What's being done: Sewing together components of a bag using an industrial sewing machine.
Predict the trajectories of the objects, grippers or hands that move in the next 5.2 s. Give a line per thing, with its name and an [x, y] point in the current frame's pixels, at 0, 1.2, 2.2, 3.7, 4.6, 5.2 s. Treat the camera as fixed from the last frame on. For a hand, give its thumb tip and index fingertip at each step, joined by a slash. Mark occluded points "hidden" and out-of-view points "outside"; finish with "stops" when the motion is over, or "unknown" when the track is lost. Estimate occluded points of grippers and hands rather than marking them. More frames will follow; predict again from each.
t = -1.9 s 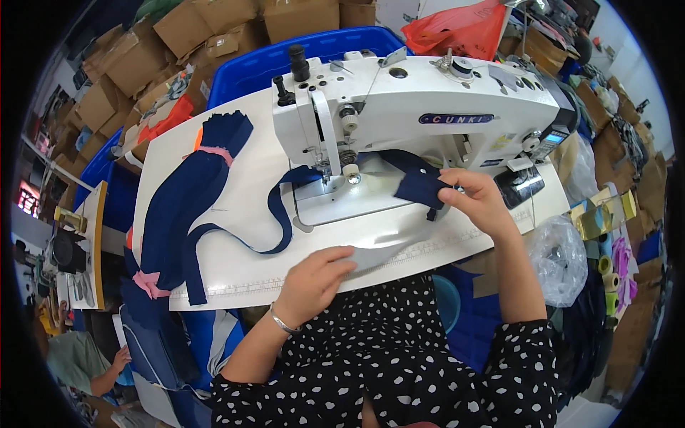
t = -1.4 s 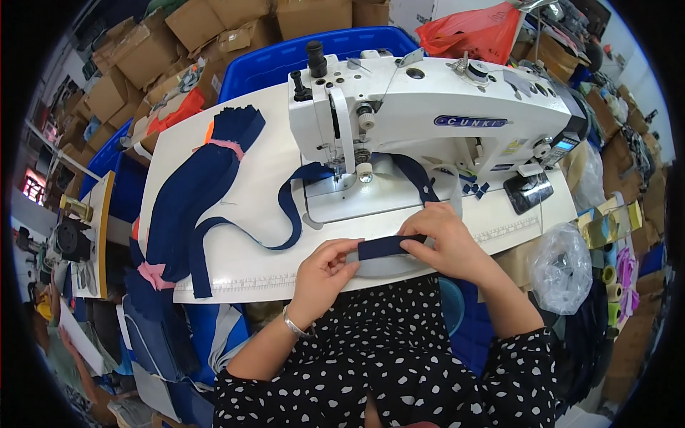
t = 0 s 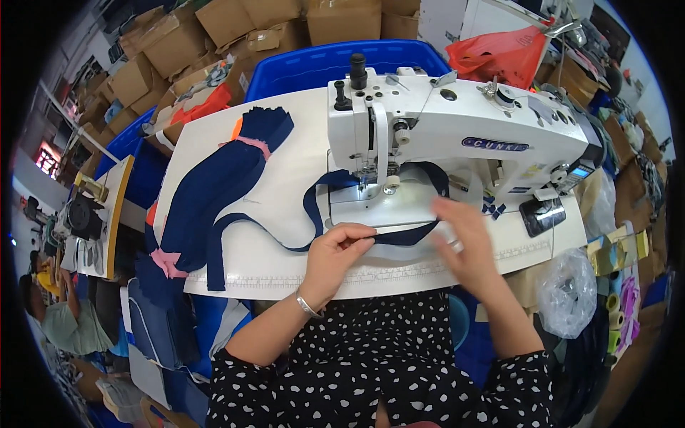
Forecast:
navy zippered fabric strip with gray lining: [430, 174] [432, 185] [381, 222] [379, 210] [339, 183] [336, 180]
left hand: [367, 244]/[370, 234] [356, 233]/[356, 222] [365, 220]/[365, 209] [367, 214]/[365, 203] [332, 240]/[348, 220] [213, 288]/[221, 275]
right hand: [433, 239]/[431, 207] [446, 222]/[453, 203] [379, 227]/[375, 210] [382, 210]/[380, 200] [384, 220]/[373, 211] [389, 215]/[375, 207]

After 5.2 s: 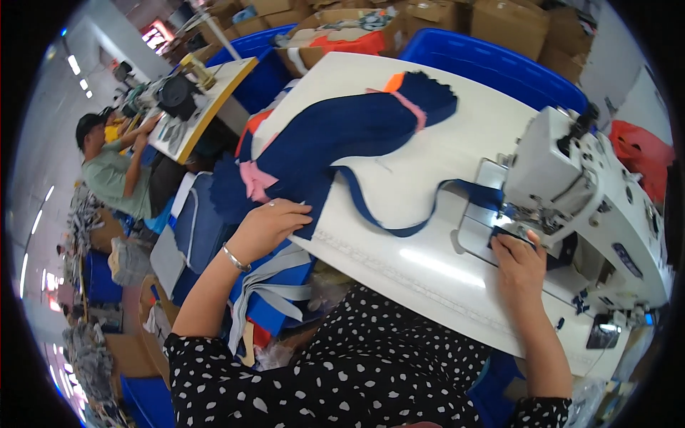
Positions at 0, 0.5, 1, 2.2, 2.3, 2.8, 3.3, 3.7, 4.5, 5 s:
navy zippered fabric strip with gray lining: [479, 195] [478, 195] [468, 190] [448, 184] stops
left hand: [293, 230]/[309, 221] [327, 270]/[342, 258] [457, 257]/[467, 248] [461, 233]/[478, 226] [459, 233]/[478, 225] [465, 236]/[484, 230] [478, 255]/[486, 237] [479, 252]/[482, 238] [466, 248]/[482, 241] [470, 247]/[482, 240]
right hand: [503, 256]/[497, 241] [497, 256]/[493, 243] [489, 253]/[494, 233] [481, 256]/[494, 245] [483, 254]/[494, 246] [486, 255]/[493, 245] [483, 253]/[495, 245] [482, 253]/[496, 249] [494, 256]/[493, 248] [495, 256]/[493, 250]

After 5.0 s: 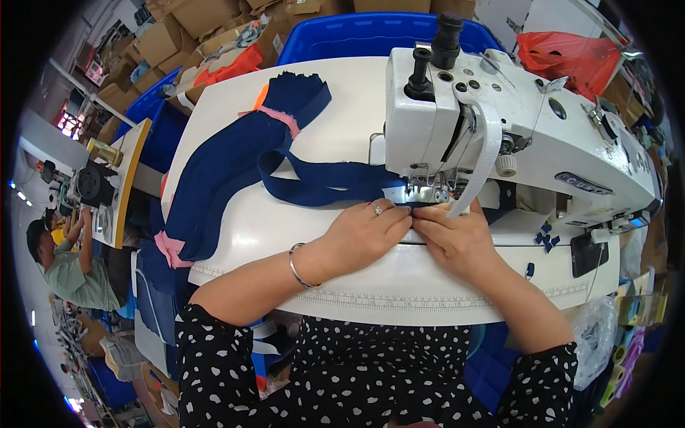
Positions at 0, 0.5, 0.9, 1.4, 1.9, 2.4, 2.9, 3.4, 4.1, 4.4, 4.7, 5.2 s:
navy zippered fabric strip with gray lining: [342, 182] [342, 182] [340, 182] [337, 178] [334, 178] [339, 177] [343, 178] [344, 178] [334, 169] [331, 169] [328, 171] [325, 172]
small navy webbing tab: [530, 270] [530, 270] [530, 270] [530, 270] [530, 270] [524, 264] [518, 258] [424, 238] [417, 191] stops
left hand: [394, 232]/[404, 220] [394, 231]/[404, 220] [388, 235]/[406, 218] [387, 221]/[409, 203] [388, 218]/[407, 200] [383, 212]/[400, 197] [388, 222]/[409, 202] [415, 244]/[416, 234] [404, 207]/[404, 194] [404, 195]/[399, 189] [404, 190]/[399, 187] [404, 197]/[404, 188]
right hand: [425, 231]/[420, 225] [428, 232]/[420, 225] [433, 231]/[421, 222] [434, 214]/[419, 206] [439, 214]/[417, 202] [482, 246]/[480, 225] [519, 268]/[524, 263] [431, 245]/[434, 234] [440, 204]/[429, 196] [437, 206]/[426, 200] [434, 210]/[423, 198] [431, 207]/[423, 196]

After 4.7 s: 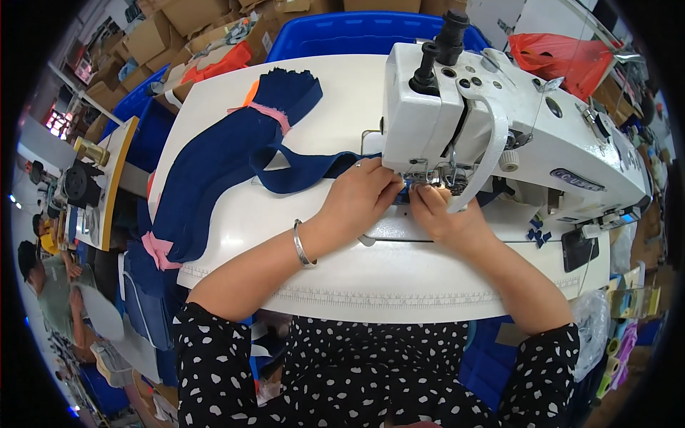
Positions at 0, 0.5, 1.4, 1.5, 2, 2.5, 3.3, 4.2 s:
navy zippered fabric strip with gray lining: [319, 168] [316, 170] [321, 179] [320, 180] [318, 180] [322, 181] [326, 178] [334, 178]
left hand: [396, 188]/[390, 184] [396, 194]/[395, 186] [386, 207]/[396, 199] [385, 207]/[396, 200] [386, 206]/[394, 199] [387, 211]/[395, 204] [384, 208]/[398, 194] [384, 209]/[395, 198]
right hand: [426, 207]/[415, 196] [422, 205]/[415, 193] [439, 208]/[419, 196] [441, 208]/[418, 196] [439, 208]/[413, 198] [432, 210]/[419, 201] [437, 201]/[420, 197] [452, 173]/[445, 184]

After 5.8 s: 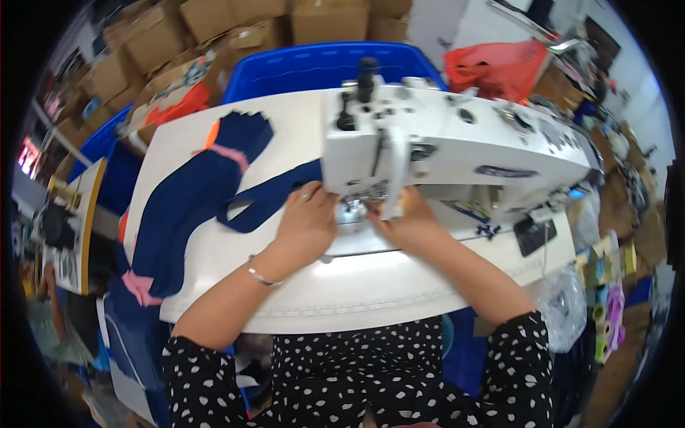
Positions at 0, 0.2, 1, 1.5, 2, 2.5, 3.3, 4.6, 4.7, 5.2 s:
navy zippered fabric strip with gray lining: [284, 187] [281, 191] [256, 200] [288, 187] [289, 185] [255, 203] [204, 276] [302, 253] [306, 245] [337, 266]
left hand: [330, 218]/[338, 197] [333, 215]/[338, 197] [315, 206]/[320, 192] [334, 211]/[341, 199] [343, 209]/[350, 190] [320, 185]/[310, 174] [194, 230]/[197, 214] [143, 220]/[138, 197] [159, 222]/[153, 189] [161, 289]/[171, 223]
right hand: [377, 220]/[383, 207] [397, 223]/[401, 212] [456, 219]/[459, 205] [477, 234]/[480, 223] [487, 223]/[494, 213] [487, 227]/[496, 216] [331, 287]/[318, 237] [463, 275]/[462, 245] [470, 275]/[469, 249] [508, 278]/[485, 258]

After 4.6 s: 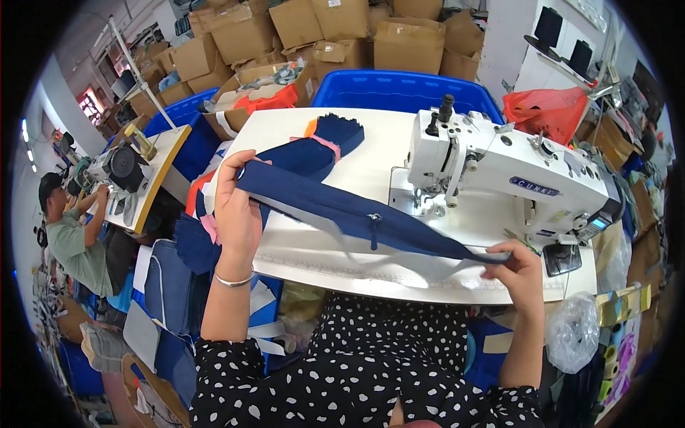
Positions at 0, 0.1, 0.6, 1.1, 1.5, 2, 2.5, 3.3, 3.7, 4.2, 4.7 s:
navy zippered fabric strip with gray lining: [369, 218] [373, 213] [395, 227] [416, 253] [415, 248] [388, 223] [408, 243] [404, 223] [413, 235] [480, 292] [546, 360]
left hand: [248, 168]/[248, 151] [259, 174]/[262, 150] [249, 220]/[273, 175] [310, 219]/[326, 180] [309, 220]/[316, 208] [252, 168]/[248, 160] [245, 187]/[245, 175] [270, 178]/[271, 159] [292, 187]/[299, 164] [342, 237]/[351, 210] [435, 326]/[456, 301]
right hand: [486, 271]/[489, 247] [492, 272]/[493, 250] [521, 272]/[505, 255] [543, 285]/[531, 274] [545, 294]/[527, 291] [509, 259]/[521, 256] [554, 244]/[560, 221] [543, 242]/[549, 222] [535, 250]/[538, 232] [562, 295]/[583, 257] [614, 360]/[623, 352]

